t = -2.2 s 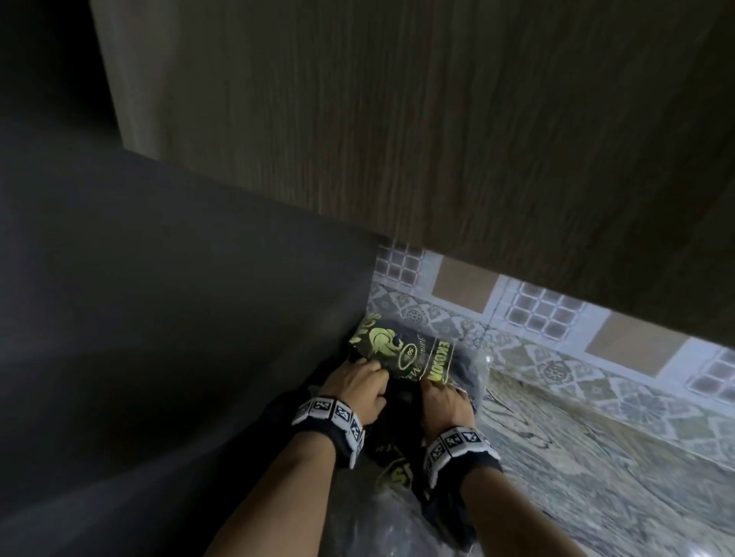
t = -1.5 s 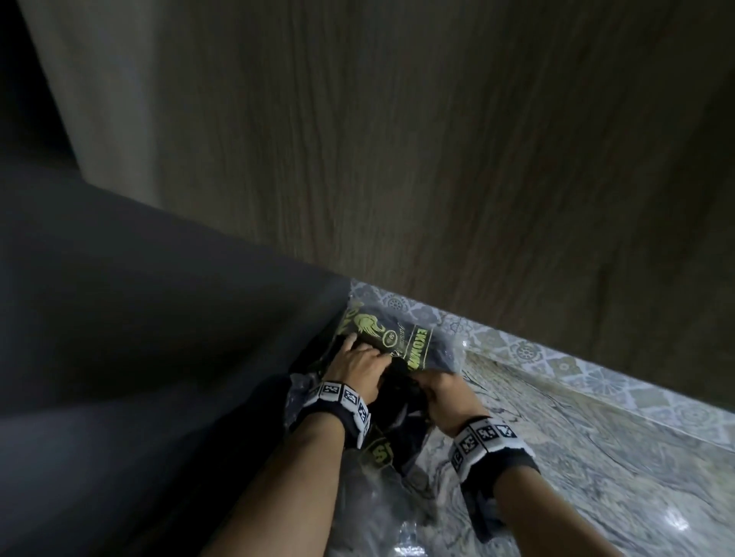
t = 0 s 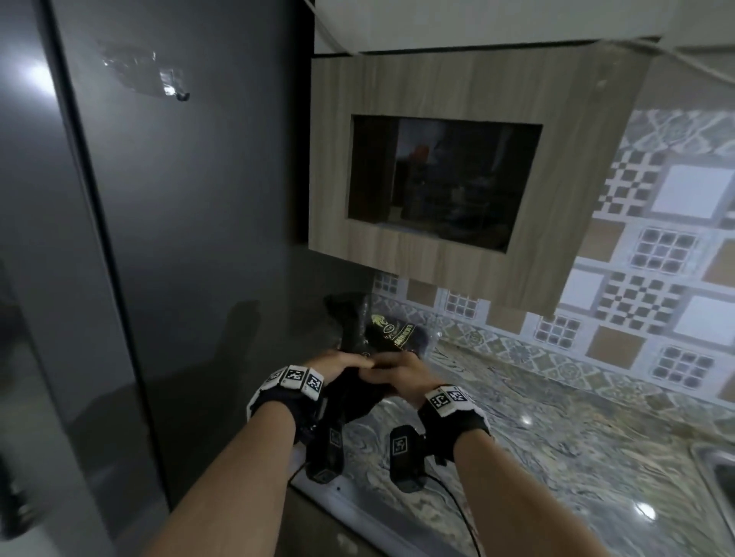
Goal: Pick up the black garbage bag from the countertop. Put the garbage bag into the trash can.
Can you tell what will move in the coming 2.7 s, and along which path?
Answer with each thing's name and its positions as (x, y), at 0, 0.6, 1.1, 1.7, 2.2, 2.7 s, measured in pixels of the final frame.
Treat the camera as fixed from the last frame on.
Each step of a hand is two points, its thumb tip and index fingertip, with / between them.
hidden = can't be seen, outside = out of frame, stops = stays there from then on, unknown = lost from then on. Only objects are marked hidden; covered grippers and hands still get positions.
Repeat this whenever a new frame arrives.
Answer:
black garbage bag: (351, 385) (363, 380) (342, 478) (324, 467) (267, 533) (254, 545)
left hand: (378, 365)/(372, 373) (359, 358)/(334, 321) (369, 377)/(362, 375) (292, 385)/(289, 386) (211, 484)/(225, 474) (218, 538)/(227, 532)
right hand: (362, 377)/(358, 373) (365, 367)/(368, 356) (368, 356)/(374, 347) (369, 405)/(366, 399) (311, 478)/(309, 463) (291, 514)/(284, 511)

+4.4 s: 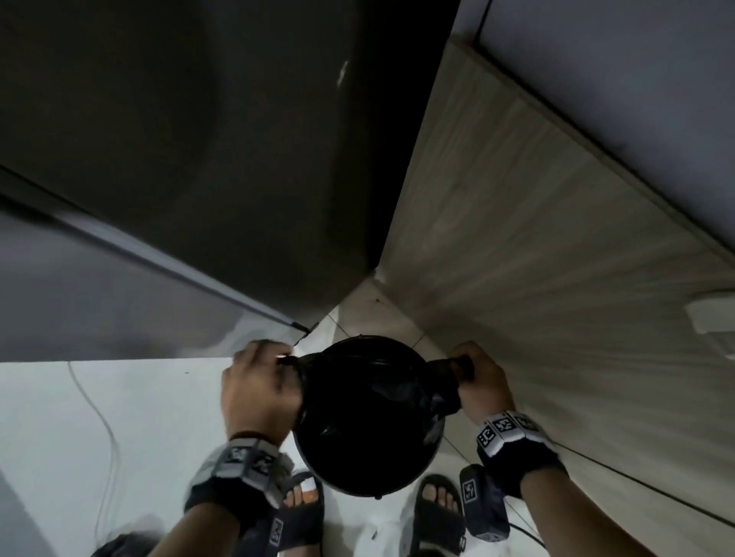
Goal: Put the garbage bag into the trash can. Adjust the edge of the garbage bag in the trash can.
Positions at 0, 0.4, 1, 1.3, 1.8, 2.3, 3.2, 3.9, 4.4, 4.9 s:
black garbage bag: (377, 402) (379, 407) (357, 409) (368, 373) (361, 396) (367, 391) (359, 403) (365, 429) (351, 380) (352, 382)
round black trash can: (369, 416) (369, 416) (369, 416) (369, 416) (369, 416) (369, 416) (369, 416) (369, 416) (348, 408) (359, 411)
left hand: (287, 369)/(292, 355) (305, 397)/(315, 387) (290, 385)/(298, 391) (316, 327)/(311, 338) (296, 382)/(297, 372) (309, 377)/(308, 379) (317, 488)/(329, 462) (323, 540)/(320, 531) (330, 476)/(331, 435) (351, 446)/(348, 461)
right hand: (457, 376)/(451, 367) (469, 373)/(454, 365) (451, 372)/(453, 388) (444, 326)/(442, 332) (442, 369)/(437, 359) (426, 374)/(416, 366) (435, 414)/(422, 389) (455, 454)/(447, 431) (436, 420)/(425, 390) (411, 409)/(417, 418)

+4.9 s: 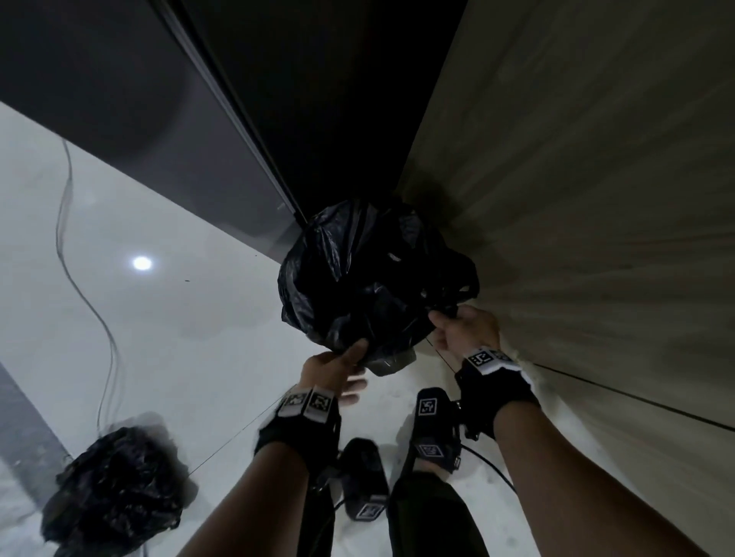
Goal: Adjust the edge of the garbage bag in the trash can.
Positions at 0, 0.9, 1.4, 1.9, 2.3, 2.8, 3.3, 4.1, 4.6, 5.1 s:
black garbage bag: (370, 281) (385, 290) (386, 278) (394, 290) (396, 291) (390, 303) (377, 300) (373, 311) (382, 320) (380, 316)
round black trash can: (367, 283) (367, 283) (367, 283) (367, 283) (367, 283) (367, 283) (367, 283) (367, 283) (367, 283) (390, 287)
left hand: (364, 344)/(360, 361) (351, 375)/(341, 366) (337, 267)/(319, 269) (315, 280)/(308, 282) (348, 248)/(333, 213) (352, 237)/(340, 210) (392, 339)/(383, 329) (345, 340)/(351, 283) (366, 255)/(367, 223) (308, 298)/(297, 251)
right hand: (431, 315)/(437, 323) (436, 377)/(444, 370) (428, 276)/(462, 245) (487, 292)/(484, 291) (458, 254)/(469, 227) (439, 265)/(469, 243) (428, 325)/(459, 303) (403, 350)/(411, 315) (415, 260)/(417, 240) (467, 311)/(482, 278)

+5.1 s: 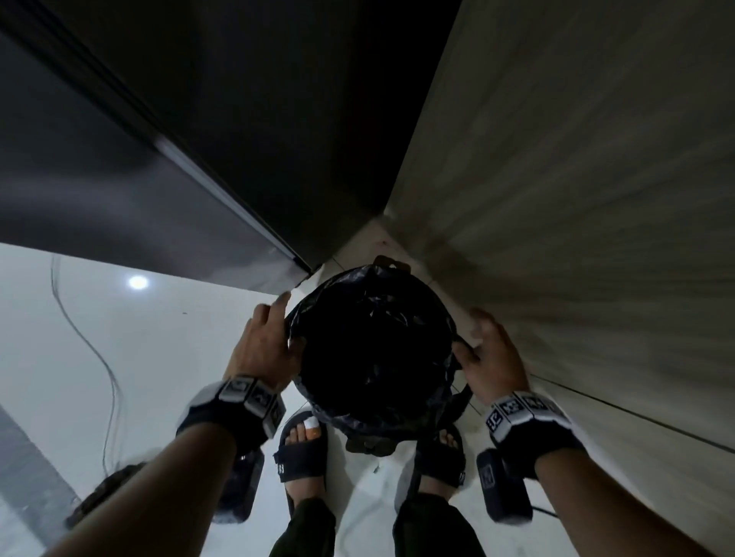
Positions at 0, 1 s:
black garbage bag: (373, 350) (387, 280)
round black trash can: (373, 354) (388, 288)
left hand: (301, 338)/(288, 292) (318, 278)/(308, 244)
right hand: (457, 340)/(471, 306) (455, 283)/(452, 261)

